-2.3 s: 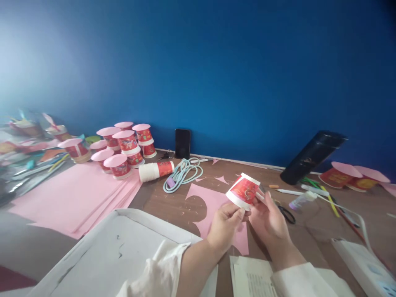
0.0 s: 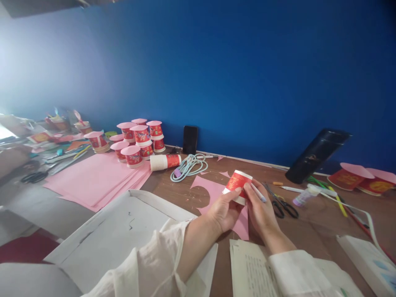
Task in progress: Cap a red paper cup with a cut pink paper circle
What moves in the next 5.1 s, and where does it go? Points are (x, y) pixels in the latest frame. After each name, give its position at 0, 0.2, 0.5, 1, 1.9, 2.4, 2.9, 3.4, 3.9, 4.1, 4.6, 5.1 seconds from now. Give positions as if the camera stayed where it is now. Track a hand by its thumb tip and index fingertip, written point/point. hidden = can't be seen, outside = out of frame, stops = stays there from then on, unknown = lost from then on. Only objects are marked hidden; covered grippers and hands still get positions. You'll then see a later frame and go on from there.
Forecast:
red paper cup: (238, 186) (232, 182) (230, 182) (232, 183) (234, 183) stops
white marker with pale blue end: (259, 193) (268, 193) (265, 198) (260, 201) (259, 200) (260, 199) (259, 198) (259, 197) (258, 197) (257, 198) (254, 199) (262, 198)
left hand: (242, 188)/(242, 185) (234, 183)/(234, 181) (233, 182)/(232, 180) (234, 185)/(234, 183) (230, 179)/(237, 179) (229, 180)/(236, 177) (229, 180)/(237, 178) (229, 181)/(239, 179) (229, 182)/(236, 181) (228, 181)/(236, 179) (227, 181)/(235, 180) (231, 183)/(235, 181)
right hand: (248, 186)/(248, 179) (255, 184)/(257, 179) (252, 192)/(252, 181) (247, 193)/(245, 185) (246, 192)/(244, 185) (245, 192)/(244, 184) (245, 191)/(244, 184) (244, 189)/(243, 184) (243, 191)/(241, 185) (242, 191)/(242, 186) (240, 192)/(238, 188) (246, 190)/(244, 185)

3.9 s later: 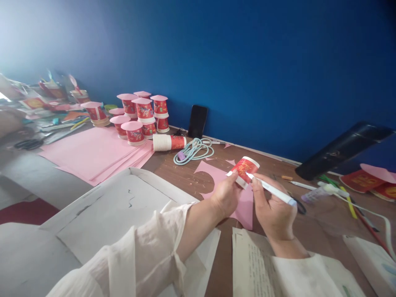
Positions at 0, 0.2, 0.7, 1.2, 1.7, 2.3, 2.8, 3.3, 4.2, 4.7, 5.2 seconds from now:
white marker with pale blue end: (272, 190) (271, 190) (267, 191) (278, 191) (282, 191) (276, 188) (274, 189) stops
right hand: (255, 181)/(253, 175) (255, 181)/(253, 176) (252, 182)/(250, 177) (259, 181)/(257, 175) (264, 181)/(263, 174) (260, 180)/(257, 174) (257, 180)/(255, 175) stops

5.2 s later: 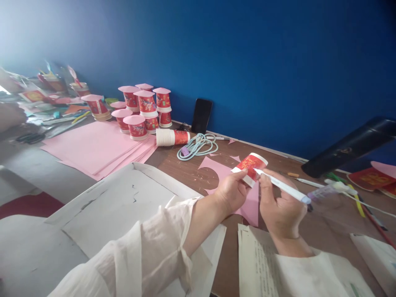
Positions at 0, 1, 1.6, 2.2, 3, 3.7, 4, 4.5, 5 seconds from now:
white marker with pale blue end: (283, 186) (294, 189) (282, 185) (286, 186) (285, 184) (295, 187) (289, 186) stops
right hand: (263, 177)/(261, 171) (271, 177)/(269, 171) (263, 177)/(261, 172) (265, 176)/(265, 170) (265, 175)/(264, 170) (275, 177)/(274, 169) (270, 176)/(268, 170) stops

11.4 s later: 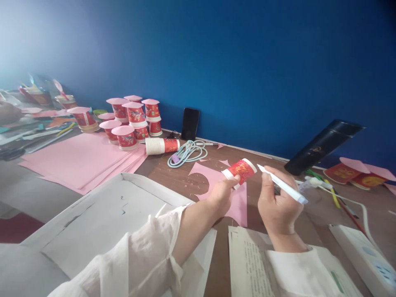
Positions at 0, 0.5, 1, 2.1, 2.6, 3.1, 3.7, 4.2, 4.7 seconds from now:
white marker with pale blue end: (282, 184) (278, 184) (275, 183) (277, 184) (276, 185) (274, 184) (274, 183) (275, 184) (278, 186)
left hand: (241, 175)/(243, 172) (241, 176)/(243, 171) (240, 175)/(242, 171) (237, 174)/(240, 170) (237, 174)/(239, 170) (236, 174)/(238, 170) (236, 173)/(237, 170) (235, 173)/(236, 170) (234, 172)/(234, 169)

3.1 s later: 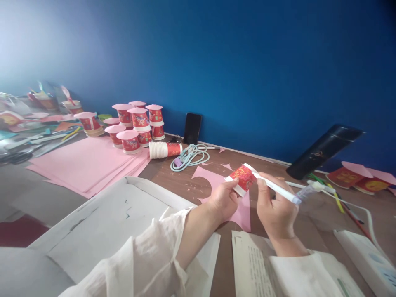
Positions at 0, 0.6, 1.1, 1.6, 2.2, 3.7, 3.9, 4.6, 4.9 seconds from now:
left hand: (239, 178)/(241, 174) (238, 177)/(240, 174) (238, 178)/(238, 174) (236, 176)/(237, 173) (235, 176)/(237, 173) (248, 180)/(243, 175) stops

